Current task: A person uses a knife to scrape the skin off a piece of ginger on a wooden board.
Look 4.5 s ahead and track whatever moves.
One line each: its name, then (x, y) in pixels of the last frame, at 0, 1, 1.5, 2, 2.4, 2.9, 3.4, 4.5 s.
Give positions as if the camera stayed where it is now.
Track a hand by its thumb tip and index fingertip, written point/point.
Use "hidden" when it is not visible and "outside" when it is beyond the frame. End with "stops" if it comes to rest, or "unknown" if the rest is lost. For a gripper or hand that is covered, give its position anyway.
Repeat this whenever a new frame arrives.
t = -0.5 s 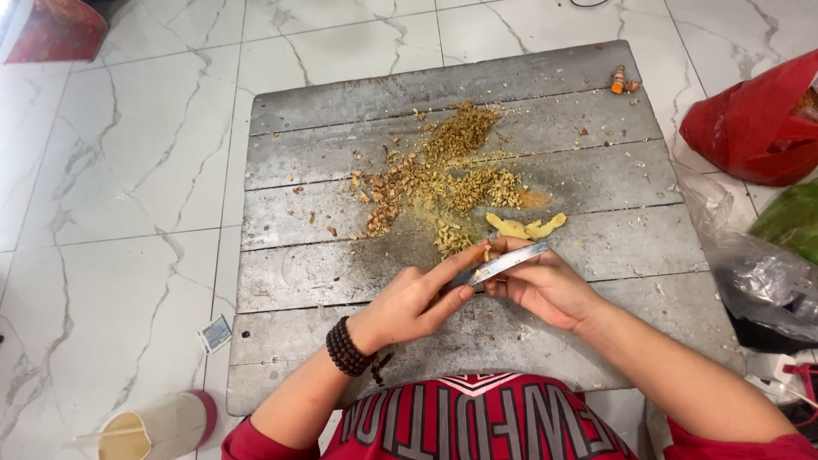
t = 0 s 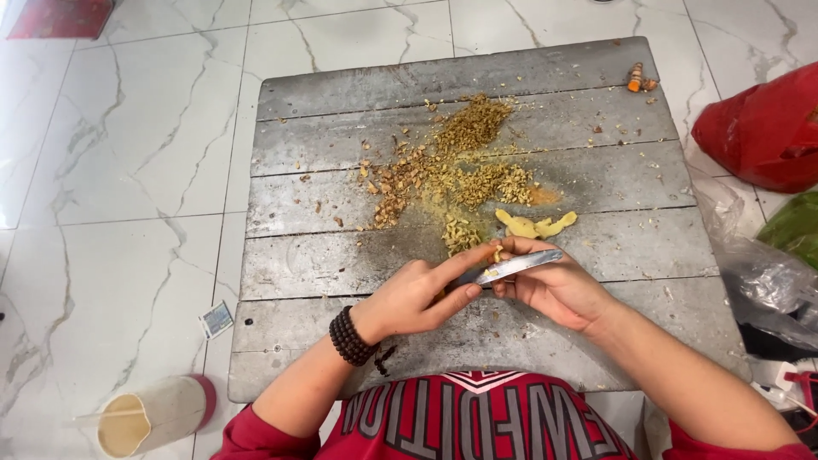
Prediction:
small knife with yellow handle: (498, 270) (502, 264) (490, 251) (501, 262) stops
left hand: (475, 288)/(499, 245) (475, 288)/(492, 262) (466, 268)/(492, 245) (479, 281)/(500, 235) (479, 282)/(496, 243) (477, 286)/(496, 247) (481, 282)/(504, 241) (475, 284)/(496, 247)

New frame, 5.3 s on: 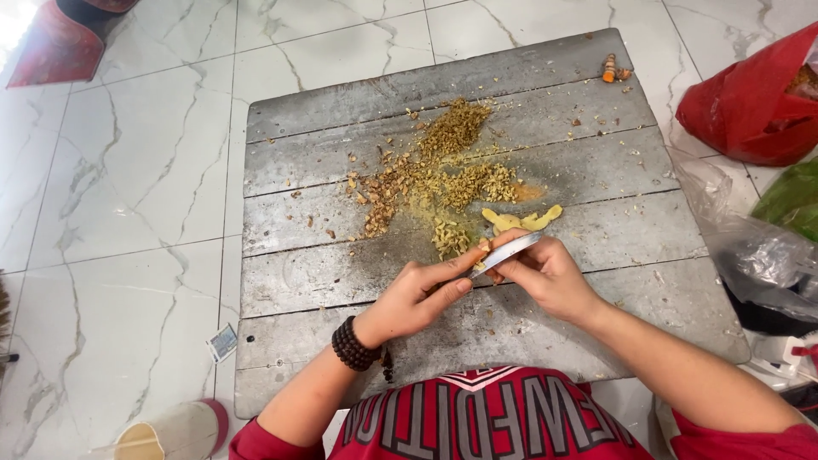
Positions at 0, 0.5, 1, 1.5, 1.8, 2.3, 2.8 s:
left hand: (469, 282)/(490, 246) (464, 280)/(484, 241) (452, 276)/(477, 232) (472, 289)/(491, 237) (465, 281)/(481, 236) (465, 280)/(481, 236) (469, 289)/(478, 241)

